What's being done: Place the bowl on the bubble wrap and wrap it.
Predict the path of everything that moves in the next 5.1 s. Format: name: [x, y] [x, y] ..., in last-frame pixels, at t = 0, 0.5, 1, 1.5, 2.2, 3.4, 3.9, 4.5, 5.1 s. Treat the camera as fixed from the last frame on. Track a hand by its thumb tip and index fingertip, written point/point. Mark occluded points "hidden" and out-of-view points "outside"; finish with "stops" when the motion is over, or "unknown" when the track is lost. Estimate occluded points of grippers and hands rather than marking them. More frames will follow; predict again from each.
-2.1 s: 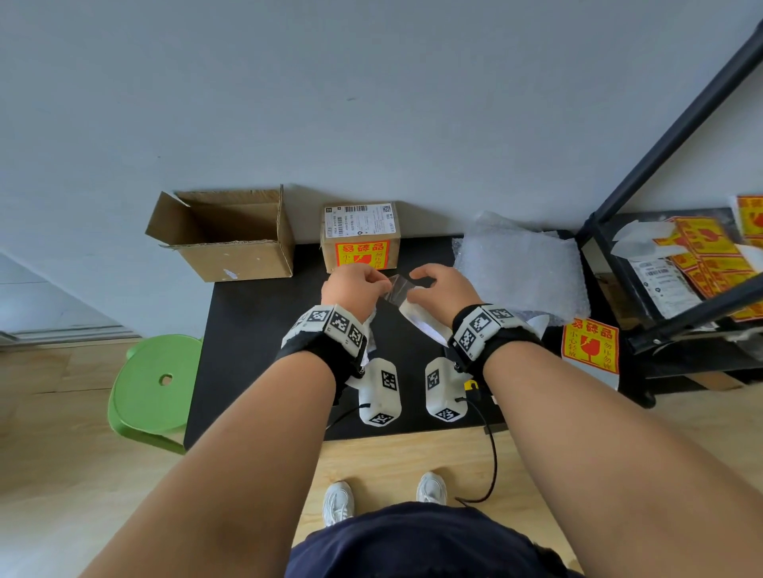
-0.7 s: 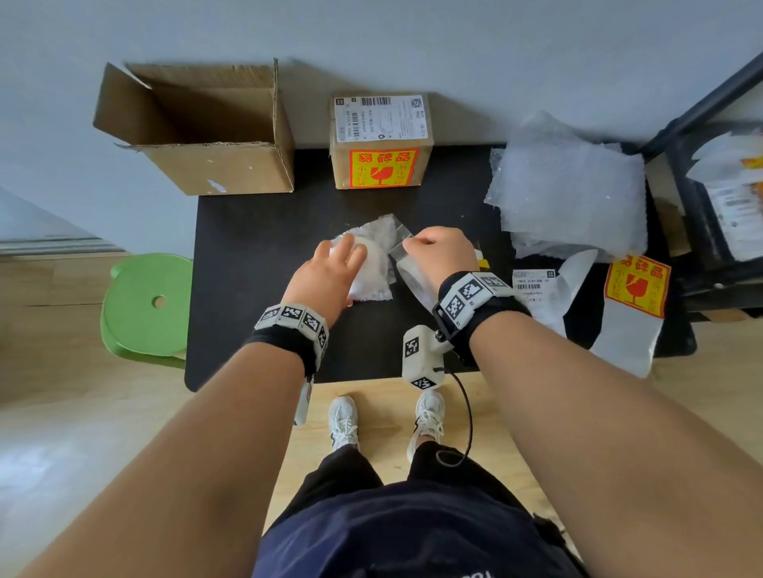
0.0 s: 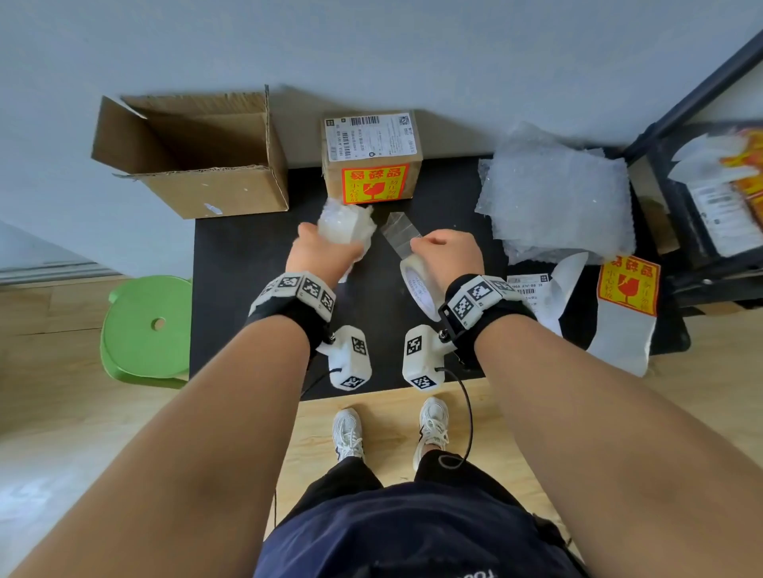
white bowl wrapped in bubble wrap: [343, 232] [354, 270] [355, 273] [357, 276] [365, 278] [344, 283] stops
roll of clear packing tape: [421, 284] [413, 283] [406, 287] [413, 286] [403, 290] [374, 278] [363, 281] [367, 280] [389, 281]
left hand: [358, 246]/[319, 234] [336, 279]/[330, 278] [340, 247]/[330, 255] [339, 273]/[332, 281] [356, 283]/[337, 273] [309, 240]/[312, 254] [290, 247]/[293, 266] [334, 274]/[322, 290] [357, 269]/[333, 277]
right hand: [416, 238]/[413, 253] [402, 235]/[399, 246] [394, 238]/[392, 251] [400, 235]/[397, 247] [384, 244]/[381, 255] [368, 250]/[387, 273] [346, 251]/[383, 266] [343, 246]/[379, 263] [384, 245]/[414, 264]

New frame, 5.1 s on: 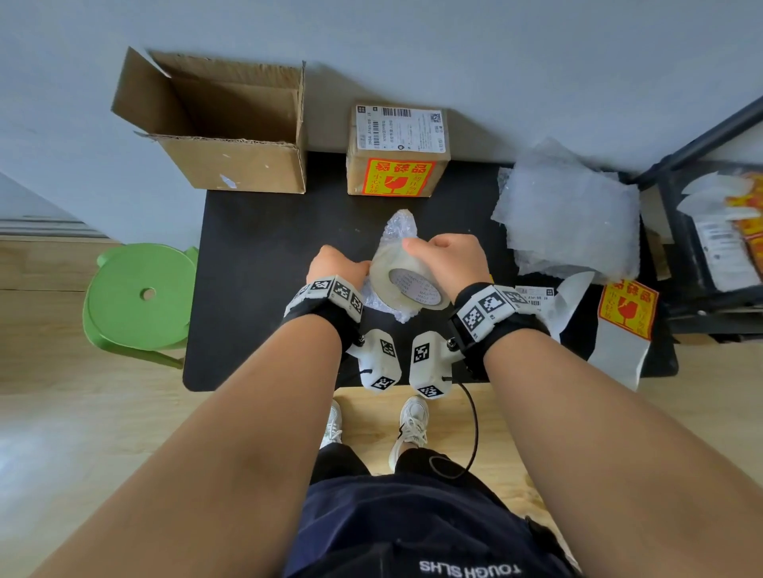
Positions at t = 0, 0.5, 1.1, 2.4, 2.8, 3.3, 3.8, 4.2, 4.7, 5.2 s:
white bowl wrapped in bubble wrap: [389, 269] [404, 274] [406, 278] [399, 273] [388, 264] [395, 251] [413, 265] [421, 273] [425, 271] [444, 274]
roll of clear packing tape: [408, 278] [422, 284] [421, 284] [437, 306] [437, 293] [431, 267] [438, 273] [443, 280] [449, 279] [452, 262]
left hand: [370, 261]/[344, 266] [371, 262]/[379, 263] [386, 274]/[386, 265] [357, 261]/[349, 264] [345, 268]/[340, 264] [371, 233]/[364, 254] [412, 222]/[381, 240] [427, 262]/[380, 244] [422, 266]/[363, 245] [429, 248]/[382, 254]
right hand: [406, 240]/[435, 263] [422, 247]/[454, 271] [421, 241]/[433, 270] [422, 267]/[443, 288] [419, 267]/[442, 287] [405, 238]/[440, 267] [411, 245]/[451, 270] [432, 262]/[443, 281] [431, 267]/[443, 281] [474, 233]/[466, 226]

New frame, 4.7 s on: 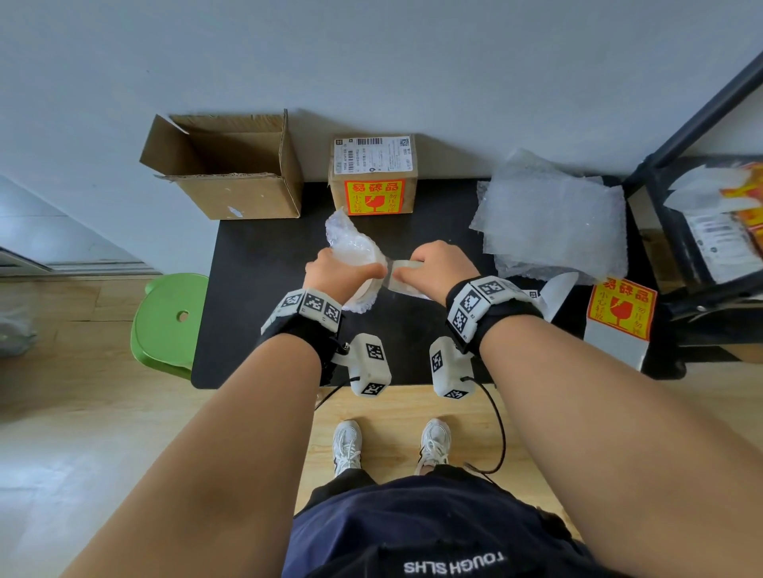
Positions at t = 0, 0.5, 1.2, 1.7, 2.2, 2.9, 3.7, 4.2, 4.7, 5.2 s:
white bowl wrapped in bubble wrap: [358, 262] [366, 265] [379, 274] [371, 275] [357, 286] [353, 287] [362, 277] [364, 277] [355, 272] [346, 261]
roll of clear packing tape: [411, 279] [416, 264] [412, 251] [412, 251] [412, 251] [412, 251] [412, 251] [412, 251] [399, 250] [391, 269]
yellow and black utility knife: hidden hidden [467, 304] [480, 244] [405, 268] [396, 279] [457, 247] [449, 300] [461, 331] hidden
left hand: [387, 269]/[341, 256] [390, 252]/[359, 263] [392, 251]/[369, 278] [380, 253]/[357, 274] [370, 260]/[342, 284] [367, 261]/[342, 285] [374, 254]/[346, 273] [371, 256]/[346, 277] [368, 254]/[345, 271] [366, 260]/[344, 260]
right hand: [395, 269]/[409, 282] [434, 237]/[431, 233] [454, 316]/[476, 289] [475, 255]/[477, 254] [402, 282]/[395, 241] [406, 295]/[397, 236] [453, 259]/[455, 258] [442, 307]/[458, 282] [417, 220]/[411, 210] [384, 270]/[372, 254]

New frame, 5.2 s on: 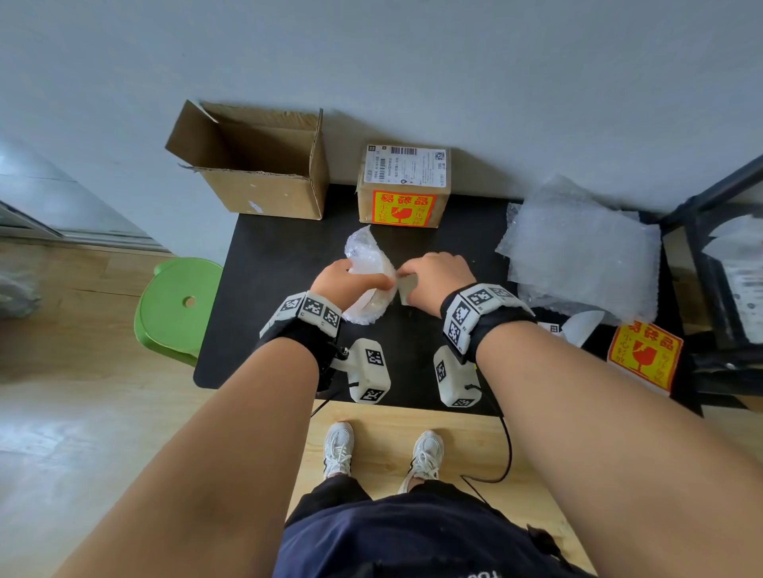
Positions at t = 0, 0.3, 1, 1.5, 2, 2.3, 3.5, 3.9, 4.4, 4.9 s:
white bowl wrapped in bubble wrap: [368, 278] [362, 277] [360, 269] [351, 267] [359, 276] [331, 276] [331, 276] [331, 276] [331, 276] [354, 282]
roll of clear packing tape: [412, 288] [417, 288] [406, 283] [426, 279] [431, 270] [432, 269] [439, 286] [440, 282] [450, 276] [463, 291]
left hand: [388, 277]/[365, 273] [385, 283]/[356, 268] [370, 236]/[349, 261] [376, 299]/[330, 251] [368, 252]/[358, 233] [409, 252]/[411, 257] [412, 250]/[420, 248] [419, 245]/[419, 248] [396, 258]/[398, 249] [338, 261]/[353, 246]
right hand: [406, 289]/[394, 269] [413, 288]/[400, 266] [396, 286]/[384, 238] [435, 280]/[432, 261] [439, 272]/[434, 249] [431, 265]/[428, 241] [431, 279]/[434, 255] [435, 275]/[434, 249] [448, 280]/[453, 257] [451, 302]/[453, 294]

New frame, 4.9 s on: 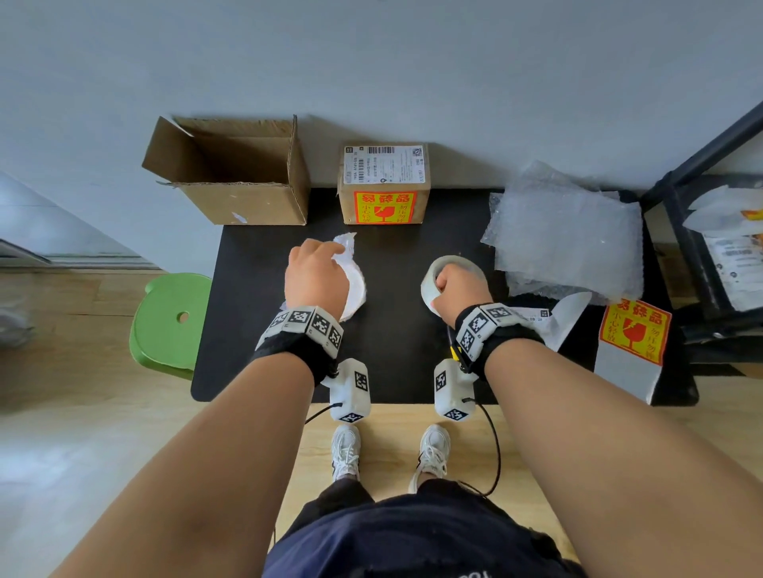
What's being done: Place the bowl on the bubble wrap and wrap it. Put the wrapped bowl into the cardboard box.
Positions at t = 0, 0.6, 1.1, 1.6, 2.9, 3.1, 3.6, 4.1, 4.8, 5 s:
white bowl wrapped in bubble wrap: [341, 284] [339, 293] [337, 293] [314, 195] [269, 231] [285, 256] [296, 271] [301, 272] [295, 274] [284, 278]
open cardboard box: [236, 172] [236, 172] [236, 172] [234, 167] [286, 260] [289, 273] [306, 268] stops
left hand: [323, 265]/[338, 248] [307, 319]/[313, 287] [294, 299]/[316, 283] [183, 178]/[199, 153] [197, 289]/[206, 292] [214, 293]/[216, 297] [255, 290]/[251, 227] [272, 312]/[260, 226] [266, 315]/[266, 229] [266, 315]/[259, 230]
right hand: [440, 295]/[441, 287] [372, 287]/[380, 267] [358, 295]/[370, 290] [338, 200]/[348, 193] [297, 212]/[293, 192] [318, 242]/[298, 219] [317, 255]/[315, 236] [319, 257]/[325, 263] [321, 262]/[320, 254] [287, 269]/[278, 250]

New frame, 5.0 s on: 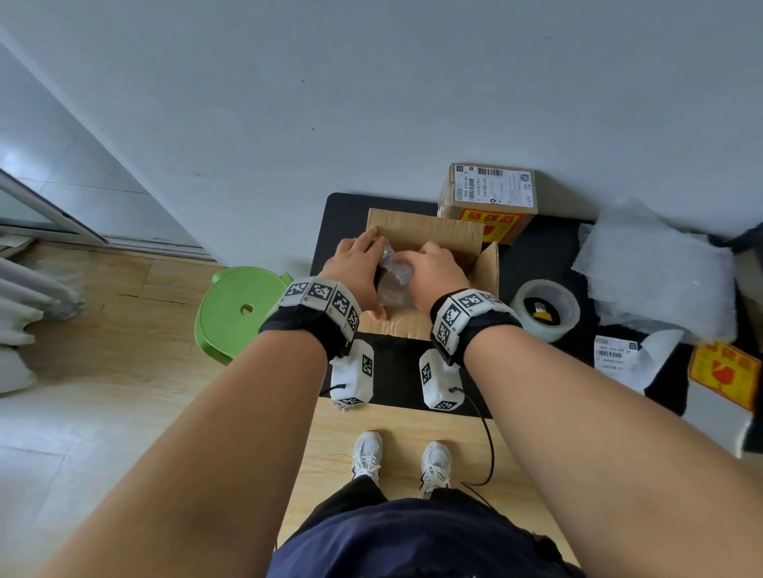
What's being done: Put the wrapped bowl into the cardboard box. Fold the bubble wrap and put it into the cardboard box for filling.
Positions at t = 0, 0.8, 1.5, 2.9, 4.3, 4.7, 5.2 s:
white bowl wrapped in bubble wrap: [396, 284] [413, 275] [413, 275] [413, 275] [413, 275] [413, 275] hidden
open cardboard box: [414, 275] [419, 273] [437, 278] stops
bubble wrap sheet: [657, 273] [657, 273] [657, 273] [677, 255] [603, 248] [575, 232] [546, 190]
left hand: [382, 317]/[381, 235] [386, 311]/[391, 246] [582, 249]/[592, 218] [669, 233]/[664, 210] [597, 196]/[604, 193] [553, 192]/[562, 153] [526, 134]/[508, 151]
right hand: [403, 275]/[393, 256] [479, 248]/[465, 230] [666, 277]/[661, 250] outside [697, 242]/[694, 202] [673, 232]/[672, 197] [660, 172]/[670, 185]

